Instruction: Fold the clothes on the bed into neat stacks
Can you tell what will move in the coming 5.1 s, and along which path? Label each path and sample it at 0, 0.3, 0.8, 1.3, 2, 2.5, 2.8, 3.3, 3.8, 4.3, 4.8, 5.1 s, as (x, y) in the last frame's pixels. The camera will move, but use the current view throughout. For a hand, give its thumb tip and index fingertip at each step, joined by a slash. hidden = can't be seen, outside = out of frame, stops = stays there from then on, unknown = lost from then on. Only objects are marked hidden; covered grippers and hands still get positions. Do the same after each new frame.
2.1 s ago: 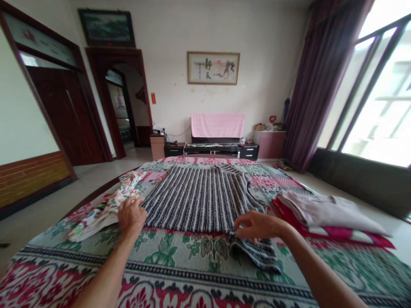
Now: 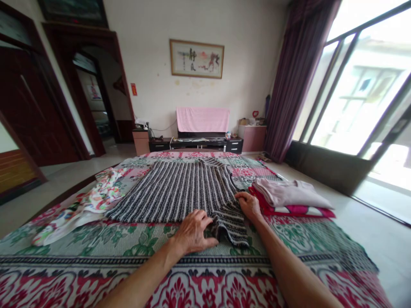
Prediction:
left hand: (215, 242)/(212, 223) (213, 234)/(215, 219) (206, 224)/(218, 223) (224, 239)/(225, 227) (233, 243)/(235, 236) (136, 218)/(151, 210) (120, 221)/(137, 209) (116, 216)/(128, 209) (118, 213)/(128, 209) (111, 213)/(120, 214) (126, 185)/(122, 185) (125, 198)/(121, 194)
right hand: (241, 198)/(235, 197) (241, 199)/(235, 198) (241, 200)/(234, 198) (241, 200)/(234, 198) (240, 199)/(234, 200) (229, 204)/(226, 207) (233, 206)/(229, 210) (245, 222)/(229, 212) (236, 215)/(225, 216) (242, 214)/(235, 216) (231, 174)/(230, 181) (235, 187)/(236, 191)

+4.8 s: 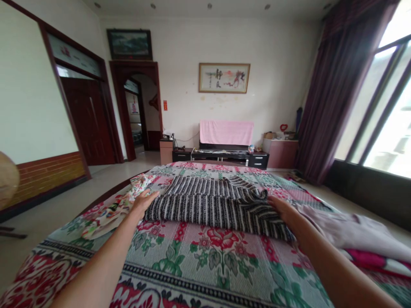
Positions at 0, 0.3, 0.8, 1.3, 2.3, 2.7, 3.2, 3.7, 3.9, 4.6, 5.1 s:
left hand: (157, 193)/(152, 192) (154, 205)/(150, 200) (152, 204)/(159, 200) (154, 207)/(157, 203) (153, 210)/(157, 208) (154, 210)/(158, 209) (154, 209)/(158, 205) (161, 212)/(165, 211) (161, 212)/(165, 211) (152, 209)/(152, 212) (151, 209)/(153, 212)
right hand: (265, 195)/(263, 203) (269, 211)/(269, 215) (264, 215)/(258, 205) (266, 218)/(261, 208) unknown

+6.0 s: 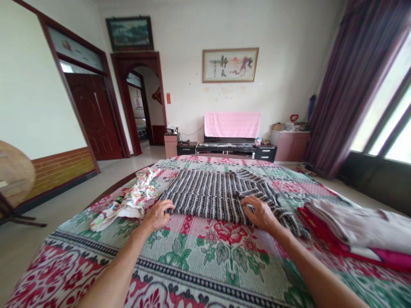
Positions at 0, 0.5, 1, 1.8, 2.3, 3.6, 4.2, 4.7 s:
black and white striped sweater: (213, 196) (214, 195) (214, 195) (214, 209) (213, 209) (215, 208) stops
left hand: (163, 213)/(173, 208) (164, 208)/(173, 204) (160, 204)/(169, 202) (156, 208)/(165, 209) (177, 210)/(177, 204) (176, 204)/(177, 201) (179, 209)/(179, 205) (179, 209)/(180, 206)
right hand: (247, 207)/(242, 206) (257, 225)/(243, 219) (258, 219)/(246, 221) (260, 233)/(250, 238) (246, 223)/(240, 214) (272, 204)/(271, 203) (292, 240)/(298, 238) (288, 218)/(288, 221)

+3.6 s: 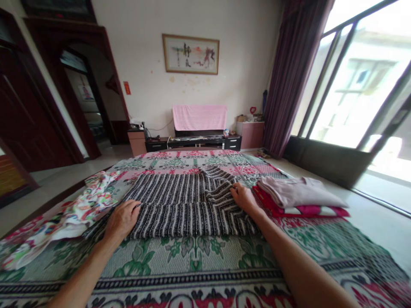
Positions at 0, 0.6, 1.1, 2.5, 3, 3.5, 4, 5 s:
left hand: (139, 206)/(140, 203) (143, 211)/(144, 207) (143, 211)/(145, 208) (137, 215)/(138, 214) (110, 218)/(113, 216) (111, 215)/(115, 214) (109, 216)/(112, 213) (134, 214)/(132, 206)
right hand: (233, 188)/(233, 187) (247, 215)/(251, 212) (244, 197)/(245, 199) (235, 223)/(232, 219) (241, 212)/(242, 210) (244, 214)/(245, 215) (252, 217)/(245, 214) (219, 209)/(217, 199)

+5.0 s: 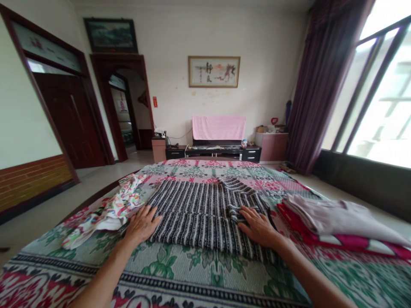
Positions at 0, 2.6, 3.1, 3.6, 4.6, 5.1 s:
left hand: (158, 217)/(156, 208) (163, 190)/(161, 187) (148, 198)/(150, 199) (154, 198)/(151, 203) (145, 206)/(150, 203) (146, 207)/(151, 203)
right hand: (240, 223)/(238, 213) (249, 183)/(248, 179) (255, 198)/(252, 202) (243, 217)/(240, 204) (261, 215)/(251, 216) (252, 221)/(239, 212)

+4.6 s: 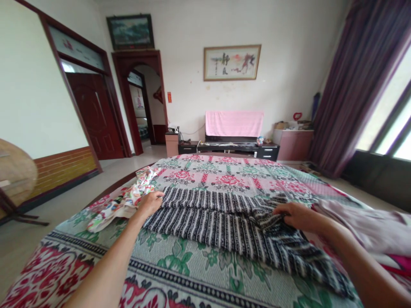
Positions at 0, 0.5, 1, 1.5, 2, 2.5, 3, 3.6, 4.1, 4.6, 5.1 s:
left hand: (160, 198)/(164, 196) (161, 200)/(166, 196) (162, 196)/(167, 194) (172, 195)/(174, 193) (178, 202)/(179, 203) (178, 202)/(179, 203) (178, 202)/(179, 203) (182, 204)/(184, 202) (177, 203)/(183, 202) (170, 201)/(175, 200) (169, 203)/(174, 202)
right hand: (286, 220)/(273, 219) (275, 225)/(258, 213) (281, 227)/(262, 221) (289, 210)/(290, 217) (277, 228)/(272, 219) (271, 217)/(267, 215) (272, 218)/(265, 212) (260, 212)/(254, 214) (245, 220)/(243, 215) (247, 222)/(238, 214) (247, 222)/(239, 219)

